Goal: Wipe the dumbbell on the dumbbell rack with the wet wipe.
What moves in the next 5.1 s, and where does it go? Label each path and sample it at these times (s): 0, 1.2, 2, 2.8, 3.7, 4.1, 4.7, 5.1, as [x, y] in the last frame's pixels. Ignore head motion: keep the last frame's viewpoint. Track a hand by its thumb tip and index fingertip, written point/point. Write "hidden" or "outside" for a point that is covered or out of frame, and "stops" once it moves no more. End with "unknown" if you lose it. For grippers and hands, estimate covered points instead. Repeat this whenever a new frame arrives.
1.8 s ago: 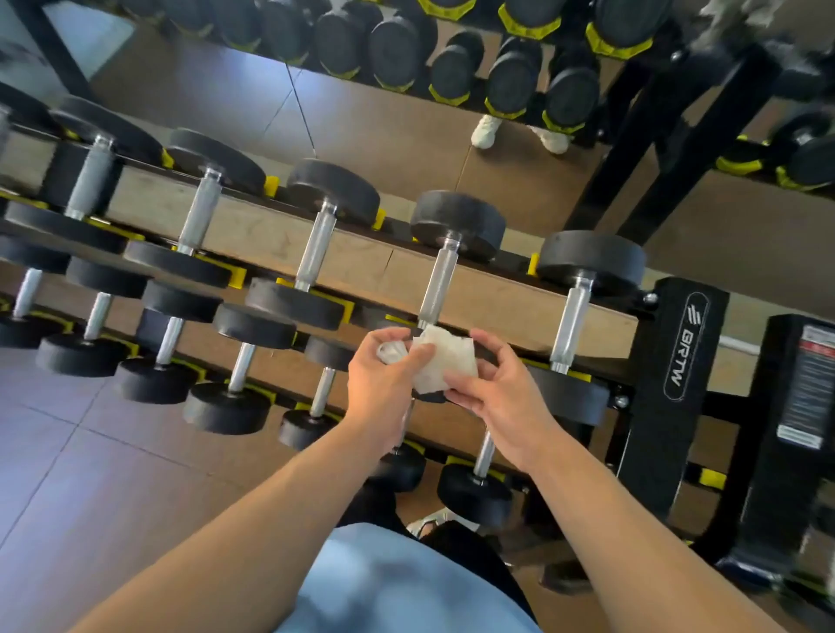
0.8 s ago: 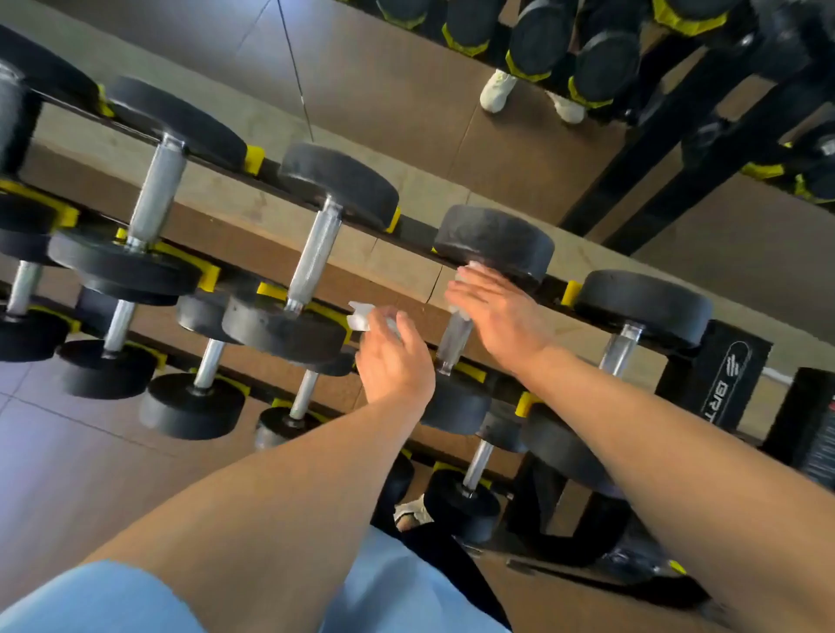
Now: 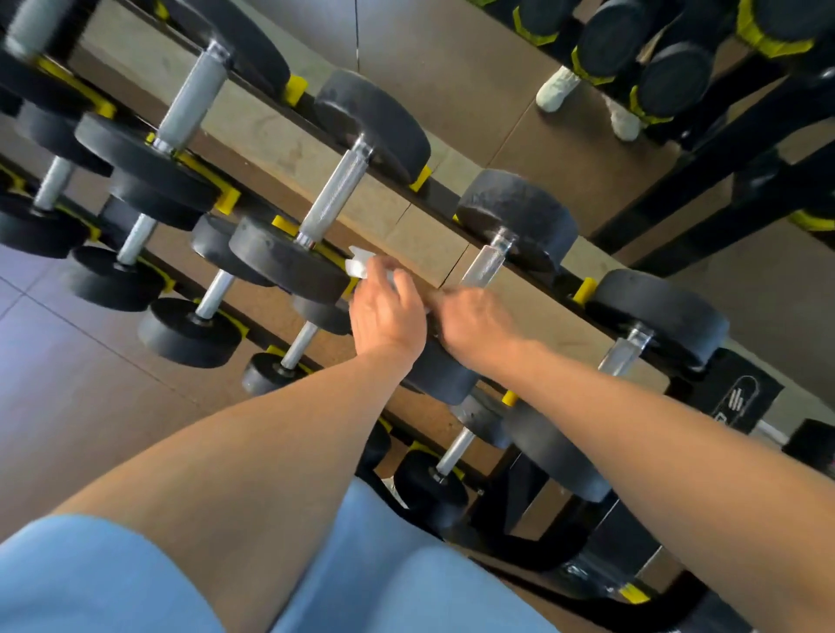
white wet wipe: hidden [467, 300] [515, 284] [504, 290] [460, 330] [535, 363] [593, 370] [615, 352]
small crumpled white wipe: [363, 265] [374, 266] [378, 266] [385, 269] [380, 267] [381, 266] [523, 362] [519, 363]
left hand: [393, 272]/[397, 268] [398, 275]/[405, 272] [403, 273]/[411, 274] [410, 279]/[417, 277] [408, 277]/[417, 278] [413, 279]/[413, 273] [567, 383]/[554, 364] [555, 376]/[550, 360]
right hand: [430, 305]/[428, 302] [487, 290]/[472, 270] [546, 268]/[539, 270] [513, 294]/[519, 283] [462, 334]/[451, 344] [558, 367]/[552, 354] [613, 382]/[596, 367] [624, 380]/[610, 353]

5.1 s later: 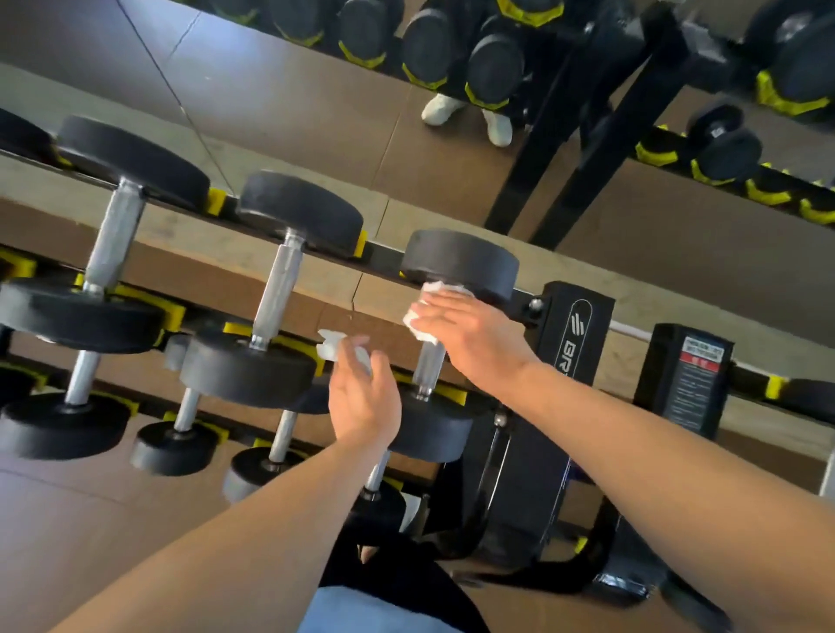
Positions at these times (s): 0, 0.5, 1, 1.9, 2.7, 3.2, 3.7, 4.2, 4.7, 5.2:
white wet wipe: [428, 311] [400, 302] [429, 334] [450, 310] [414, 383] [407, 306] [428, 305] [435, 320] [419, 394] [170, 544]
small crumpled white wipe: [335, 347] [335, 346] [336, 345] [341, 344] [342, 346] [341, 346] [332, 348] [331, 347] [306, 439] [165, 591]
left hand: [373, 350]/[371, 336] [368, 351]/[369, 338] [367, 353]/[372, 342] [369, 355]/[376, 346] [368, 356]/[374, 347] [367, 356]/[374, 346] [363, 356]/[368, 345] [363, 353]/[366, 344] [358, 426]/[357, 425] [184, 487]/[194, 486]
right hand: [447, 335]/[421, 312] [421, 311]/[401, 289] [441, 330]/[422, 311] [439, 323]/[445, 293] [419, 382]/[398, 379] [426, 327]/[406, 307] [431, 344]/[420, 334] [461, 345]/[434, 319] [435, 398]/[428, 382] outside/[154, 603]

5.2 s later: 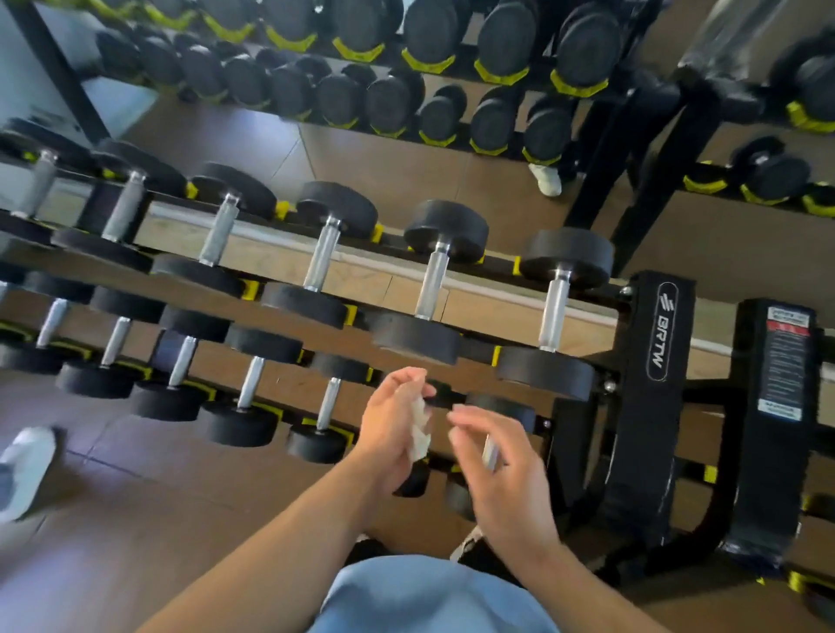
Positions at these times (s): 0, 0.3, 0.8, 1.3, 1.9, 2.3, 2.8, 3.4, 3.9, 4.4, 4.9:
white wet wipe: [419, 415] [367, 450] [333, 489] [376, 495] [480, 521] [462, 536] [449, 565] [430, 546] [447, 525] [508, 473] [494, 452]
small crumpled white wipe: [419, 445] [349, 518] [288, 562] [342, 563] [444, 606] [425, 620] [404, 597] [383, 577] [399, 542] [436, 505] [464, 466]
left hand: [426, 377]/[431, 378] [381, 455]/[373, 410] [321, 496]/[334, 506] [366, 484]/[379, 496] [470, 525]/[484, 549] [452, 529]/[465, 539] [426, 513]/[436, 525] [432, 517]/[432, 514] [450, 505]/[446, 519] [457, 490]/[456, 495] [463, 463]/[469, 467]
right hand: [453, 430]/[449, 410] [372, 435]/[357, 457] [335, 492]/[338, 479] [400, 533]/[392, 517] [507, 509]/[494, 504] [464, 558]/[460, 551] [457, 564]/[464, 524] [418, 571]/[441, 504] [448, 532]/[455, 522] [514, 465]/[517, 465] [503, 462]/[496, 450]

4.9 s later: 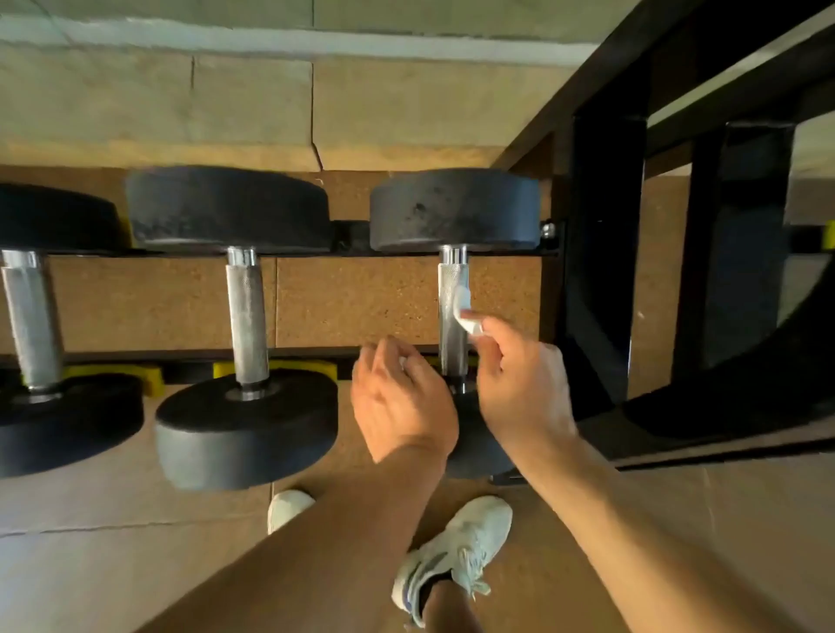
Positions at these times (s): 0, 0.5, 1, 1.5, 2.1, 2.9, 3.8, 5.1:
white wet wipe: [466, 313] [433, 376] [439, 336] [474, 341] [518, 349] [469, 326] [171, 425] [228, 347]
small crumpled white wipe: [403, 364] [376, 374] hidden hidden hidden hidden [116, 480] [146, 402]
left hand: [401, 359]/[416, 364] [369, 365]/[388, 378] [353, 373]/[377, 375] [356, 370]/[381, 370] [359, 372]/[384, 374] [358, 371]/[386, 375] [114, 403]/[151, 439] [146, 375]/[152, 386]
right hand: [490, 328]/[468, 308] [446, 358]/[425, 368] [443, 376]/[442, 380] [429, 376]/[419, 383] [524, 329]/[517, 315] [467, 355]/[462, 327] [168, 381]/[177, 376] [246, 366]/[227, 367]

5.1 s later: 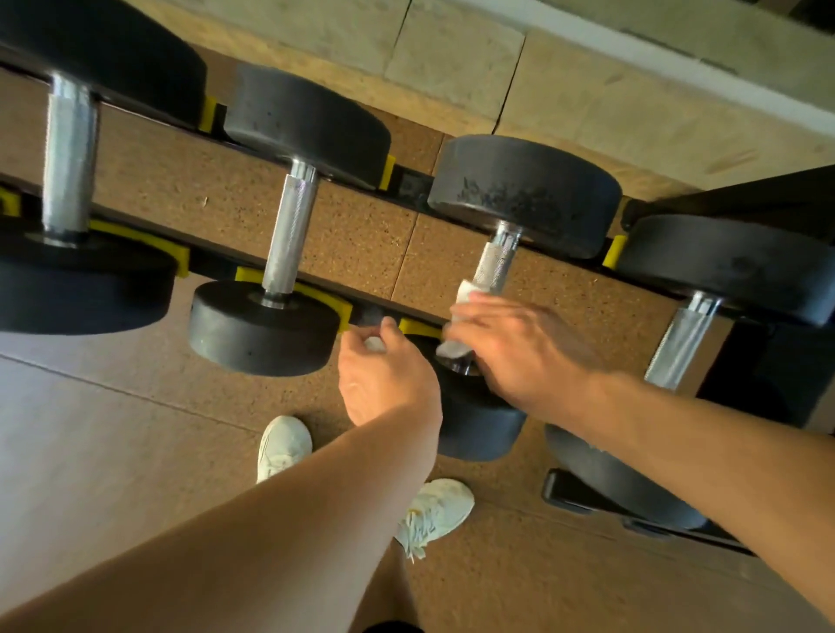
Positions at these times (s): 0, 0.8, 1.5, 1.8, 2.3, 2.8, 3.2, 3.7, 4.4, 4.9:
white wet wipe: [461, 320] [454, 266] [528, 264] [490, 313] [453, 363] [464, 355] [488, 347] [412, 315] [169, 174] [251, 289]
small crumpled white wipe: [374, 345] [384, 338] [382, 339] [384, 339] [383, 338] [382, 338] [380, 337] [380, 359] [116, 276] hidden
left hand: [378, 320]/[384, 332] [373, 325]/[391, 336] [375, 328]/[393, 343] [375, 328]/[392, 345] [377, 325]/[393, 342] [376, 324]/[392, 338] [374, 325]/[396, 347] [362, 336]/[369, 326] [136, 228]/[140, 240] [180, 239]/[211, 252]
right hand: [479, 345]/[449, 336] [480, 263]/[440, 238] [539, 250]/[525, 267] [500, 338]/[501, 316] [474, 389]/[458, 383] [489, 370]/[453, 365] [498, 351]/[488, 344] [438, 292]/[419, 280] [163, 159]/[174, 174] [258, 285]/[247, 288]

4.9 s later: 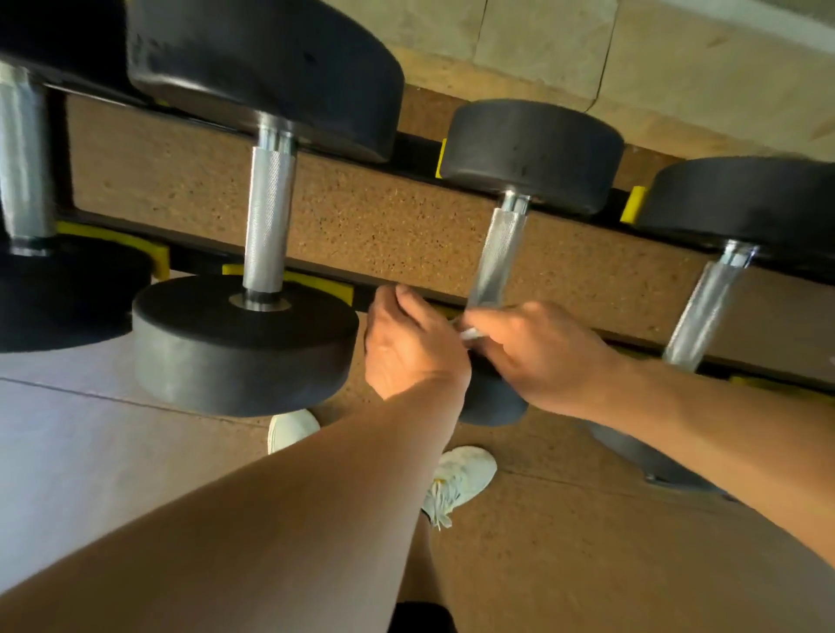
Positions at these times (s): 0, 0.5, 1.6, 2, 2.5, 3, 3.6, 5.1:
white wet wipe: [468, 334] [477, 259] [528, 225] [554, 233] [497, 238] [495, 298] [475, 328] [211, 274]
left hand: [391, 290]/[408, 296] [387, 301]/[409, 304] [389, 302]/[411, 304] [394, 302]/[415, 304] [393, 301]/[415, 302] [393, 300]/[414, 305] [391, 299]/[409, 307] [134, 234]/[161, 254]
right hand: [479, 330]/[460, 333] [494, 301]/[467, 310] [527, 234]/[531, 208] [570, 239]/[555, 230] [530, 274]/[500, 230] [526, 284]/[485, 261] [494, 347]/[460, 339] [237, 294]/[204, 301]

